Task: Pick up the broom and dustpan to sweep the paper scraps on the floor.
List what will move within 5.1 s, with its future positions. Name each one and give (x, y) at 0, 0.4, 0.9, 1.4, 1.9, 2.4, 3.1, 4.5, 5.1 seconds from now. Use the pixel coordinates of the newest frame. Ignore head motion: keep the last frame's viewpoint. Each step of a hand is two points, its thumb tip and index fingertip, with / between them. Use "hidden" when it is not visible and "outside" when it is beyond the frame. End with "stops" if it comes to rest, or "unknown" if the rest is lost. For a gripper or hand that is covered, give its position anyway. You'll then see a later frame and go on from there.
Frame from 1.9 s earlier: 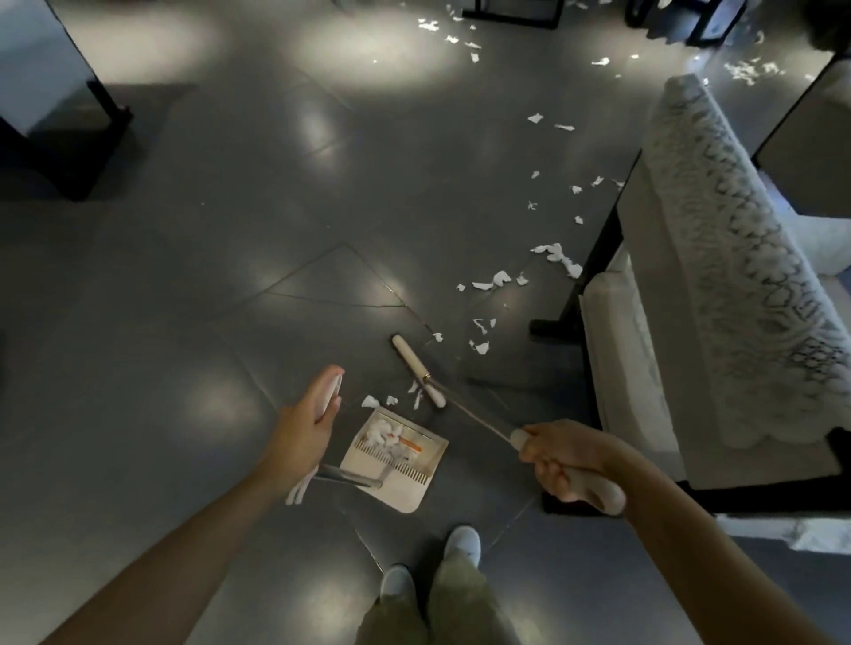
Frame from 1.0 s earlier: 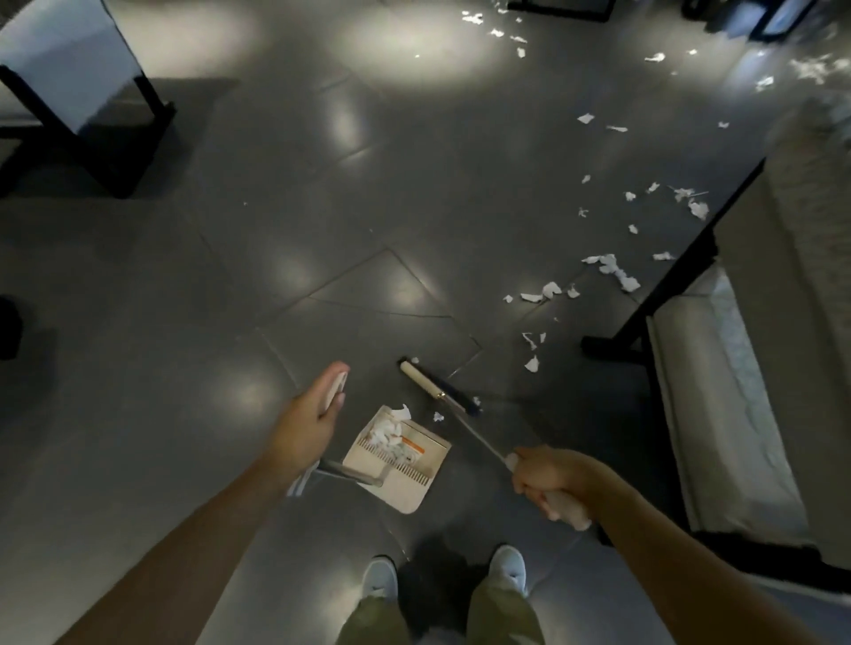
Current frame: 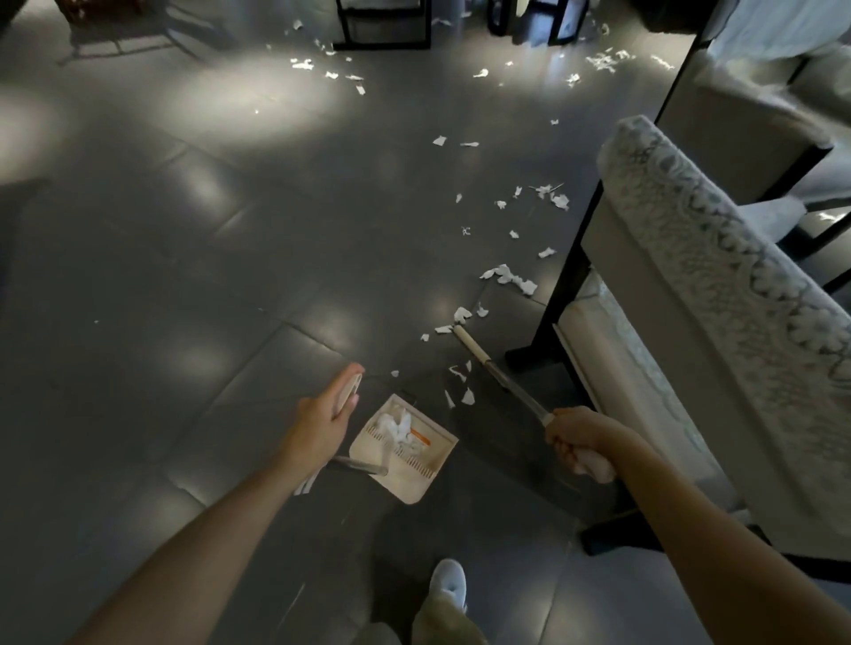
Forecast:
broom with white grip and metal shaft: (523, 396) (463, 413) (382, 387) (296, 383) (278, 339) (345, 172) (301, 264) (163, 338) (251, 165)
beige long-handled dustpan: (399, 451) (394, 420) (309, 420) (237, 411) (238, 385) (293, 222) (201, 277) (150, 360) (201, 190)
small heap of white paper scraps: (395, 428) (391, 401) (311, 404) (236, 397) (236, 368) (290, 210) (198, 262) hidden (202, 184)
left hand: (352, 396)/(361, 371) (367, 347)/(373, 322) (262, 354)/(272, 331) (200, 335)/(205, 312) (194, 311)/(203, 289) (235, 171)/(238, 153) (129, 237)/(136, 217) (122, 302)/(131, 281) (154, 150)/(157, 131)
right hand: (551, 438)/(542, 438) (487, 458)/(484, 468) (418, 433)/(410, 420) (320, 424)/(317, 436) (307, 373)/(307, 373) (369, 198)/(361, 203) (325, 285)/(323, 294) (198, 352)/(189, 359) (277, 183)/(283, 192)

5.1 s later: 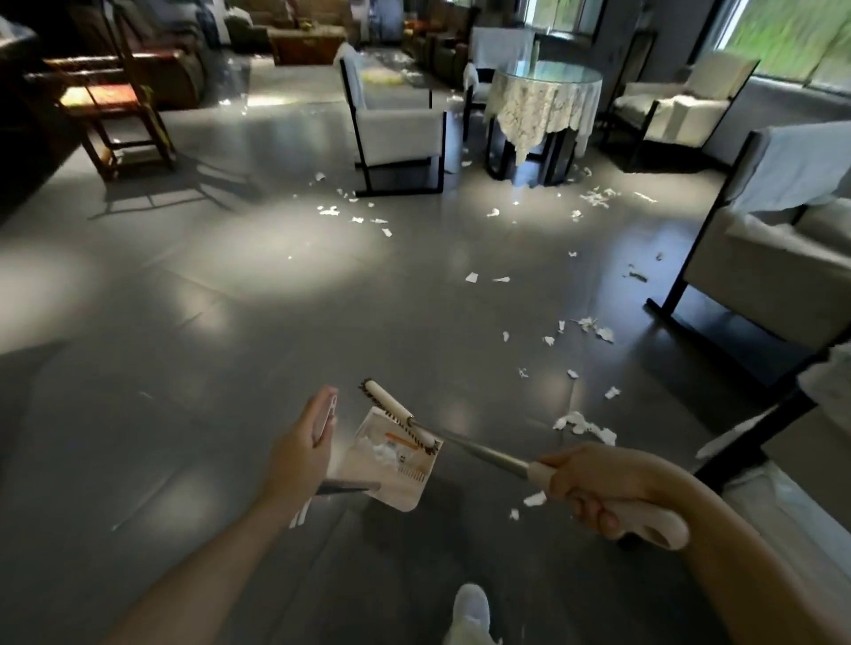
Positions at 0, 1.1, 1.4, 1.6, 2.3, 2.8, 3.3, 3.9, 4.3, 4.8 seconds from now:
broom with white grip and metal shaft: (485, 453) (500, 143) (505, 107) (504, 88) (488, 56) (478, 49) (461, 35) (448, 25) (447, 25) (461, 25)
beige long-handled dustpan: (387, 463) (470, 138) (487, 113) (488, 91) (475, 61) (470, 45) (452, 35) (439, 27) (436, 25) (449, 19)
small heap of white paper scraps: (388, 453) (466, 134) (484, 110) (484, 88) (472, 58) (471, 44) (451, 34) (437, 26) (435, 24) (448, 18)
left hand: (332, 418)/(332, 391) (447, 115)/(447, 105) (465, 91)/(466, 83) (467, 76)/(470, 64) (464, 43)/(464, 39) (458, 30)/(458, 26) (442, 23)/(441, 19) (429, 16)/(428, 13) (428, 14)/(428, 11) (444, 11)/(445, 9)
right hand: (553, 498)/(530, 486) (513, 165)/(507, 163) (515, 125)/(510, 123) (515, 105)/(510, 99) (495, 69)/(493, 64) (486, 58)/(482, 57) (467, 42)/(465, 41) (453, 32)/(451, 30) (450, 31)/(448, 30) (461, 29)/(461, 29)

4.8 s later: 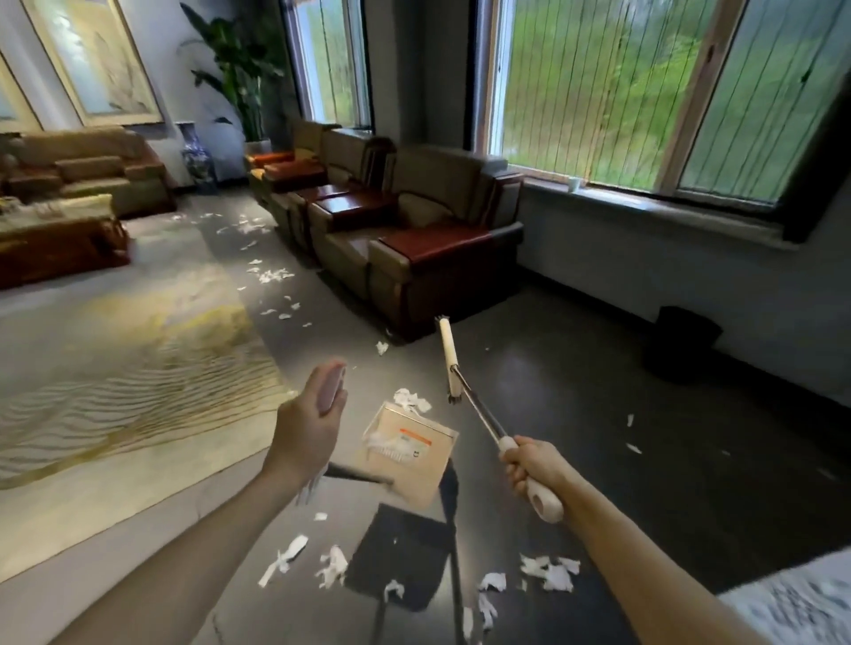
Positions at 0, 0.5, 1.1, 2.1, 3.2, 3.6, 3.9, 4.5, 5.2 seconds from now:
broom with white grip and metal shaft: (485, 415) (523, 286) (582, 244) (638, 224) (653, 226) (646, 232) stops
beige long-handled dustpan: (402, 456) (470, 274) (541, 219) (621, 190) (645, 203) (641, 199) (647, 206) (652, 221) (651, 210)
small heap of white paper scraps: (390, 447) (467, 270) (542, 220) hidden (640, 214) (636, 212) (640, 216) (643, 227) (640, 219)
left hand: (344, 387)/(344, 359) (451, 239)/(455, 224) (536, 188)/(543, 178) (619, 184)/(634, 173) (626, 228)/(629, 230) (617, 224)/(639, 222) (607, 240)/(630, 238) (600, 252)/(614, 253) (600, 244)/(610, 242)
right hand: (507, 464)/(495, 452) (520, 312)/(533, 305) (568, 260)/(584, 261) (615, 235)/(631, 239) (631, 235)/(651, 240) (625, 241)/(645, 246) stops

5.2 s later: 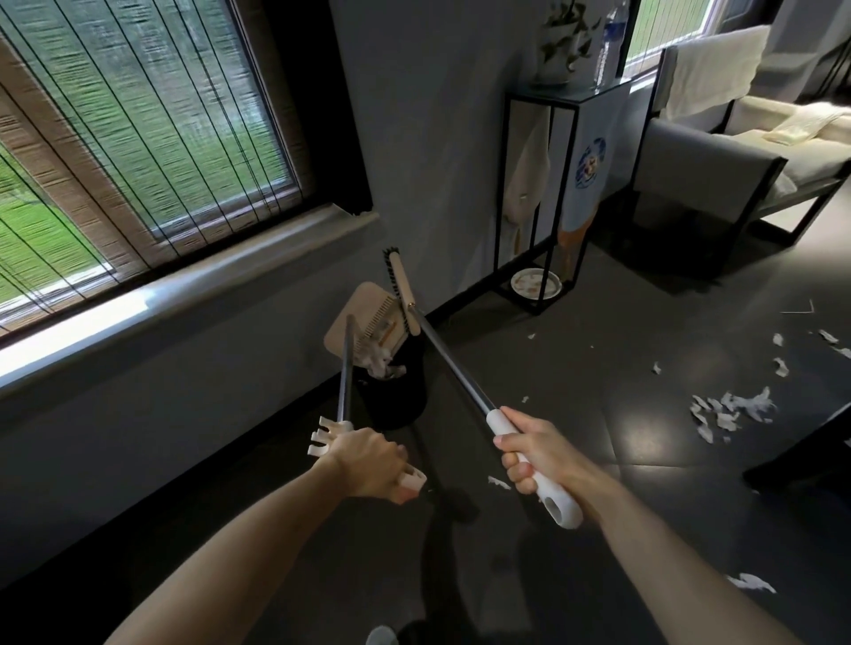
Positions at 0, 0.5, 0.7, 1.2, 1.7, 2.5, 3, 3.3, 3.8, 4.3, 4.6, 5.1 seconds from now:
broom with white grip and metal shaft: (467, 380) (473, 390) (474, 377) (488, 396) (480, 367) outside hidden hidden hidden hidden hidden hidden
beige long-handled dustpan: (364, 332) (364, 331) (362, 315) (367, 342) (313, 428) outside hidden hidden hidden hidden hidden hidden
small heap of white paper scraps: (378, 363) (397, 371) (397, 371) hidden hidden hidden hidden hidden hidden hidden hidden hidden
left hand: (415, 487)/(392, 451) (417, 481)/(414, 419) (416, 478)/(412, 417) (418, 459)/(410, 398) (290, 203)/(263, 151) outside unknown
right hand: (493, 443)/(495, 406) (493, 452)/(498, 414) (494, 440)/(500, 400) (507, 455)/(514, 420) (500, 431)/(503, 405) outside unknown

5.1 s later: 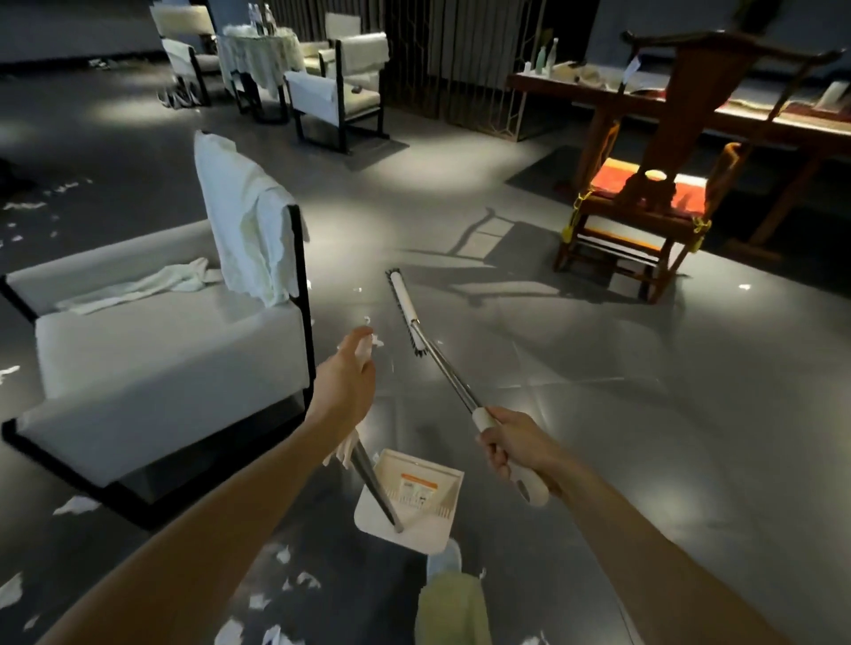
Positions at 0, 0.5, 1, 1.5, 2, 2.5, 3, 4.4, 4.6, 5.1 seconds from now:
broom with white grip and metal shaft: (456, 383) (417, 203) (354, 141) (292, 102) (227, 81) (197, 78) (197, 74) (211, 70) (203, 63) (147, 62)
beige long-handled dustpan: (407, 500) (396, 247) (349, 169) (295, 121) (231, 98) (195, 83) (187, 75) (202, 72) (195, 71) (148, 69)
left hand: (364, 359)/(373, 331) (364, 180)/(363, 167) (318, 124)/(314, 114) (259, 93)/(251, 87) (199, 75)/(193, 68) (173, 65)/(169, 59) (169, 60)/(169, 56) (193, 65)/(194, 62) (183, 64)/(183, 61) (127, 62)/(121, 59)
right hand: (478, 441)/(467, 425) (436, 231)/(431, 223) (371, 156)/(367, 152) (309, 110)/(305, 110) (245, 91)/(241, 86) (211, 81)/(209, 86) (205, 77)/(206, 81) (217, 70)/(215, 72) (209, 63)/(207, 63) (157, 59)/(156, 66)

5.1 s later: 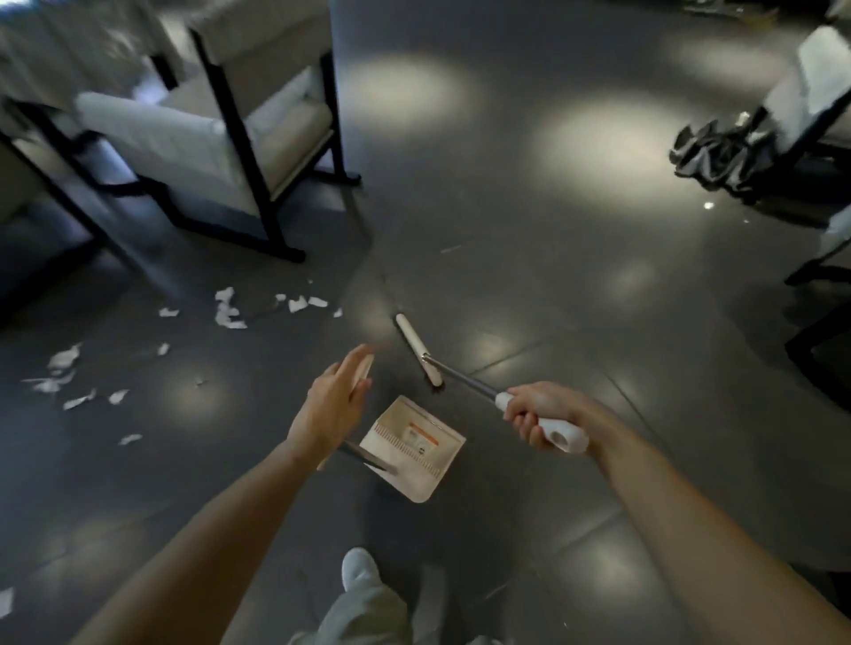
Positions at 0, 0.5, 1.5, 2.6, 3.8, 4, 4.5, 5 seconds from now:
broom with white grip and metal shaft: (472, 383) (321, 268) (277, 219) (239, 247) (148, 236) (150, 248) (119, 235) (118, 291)
beige long-handled dustpan: (410, 450) (244, 335) (237, 230) (207, 276) (80, 277) (97, 289) (108, 301) (78, 330)
clump of crumpled white paper scraps: (227, 310) (227, 310) (227, 310) (227, 310) (220, 321) (221, 344) (211, 407) (200, 434)
left hand: (366, 379)/(367, 346) (208, 294)/(206, 268) (186, 203)/(176, 188) (154, 250)/(148, 234) (25, 289)/outside (36, 287)/(16, 273) (26, 302)/(7, 291) outside
right hand: (509, 416)/(496, 405) (341, 292)/(343, 276) (303, 213)/(298, 225) (265, 250)/(258, 254) (181, 242)/(179, 247) (183, 251)/(182, 259) (161, 231)/(155, 235) (156, 279)/(153, 287)

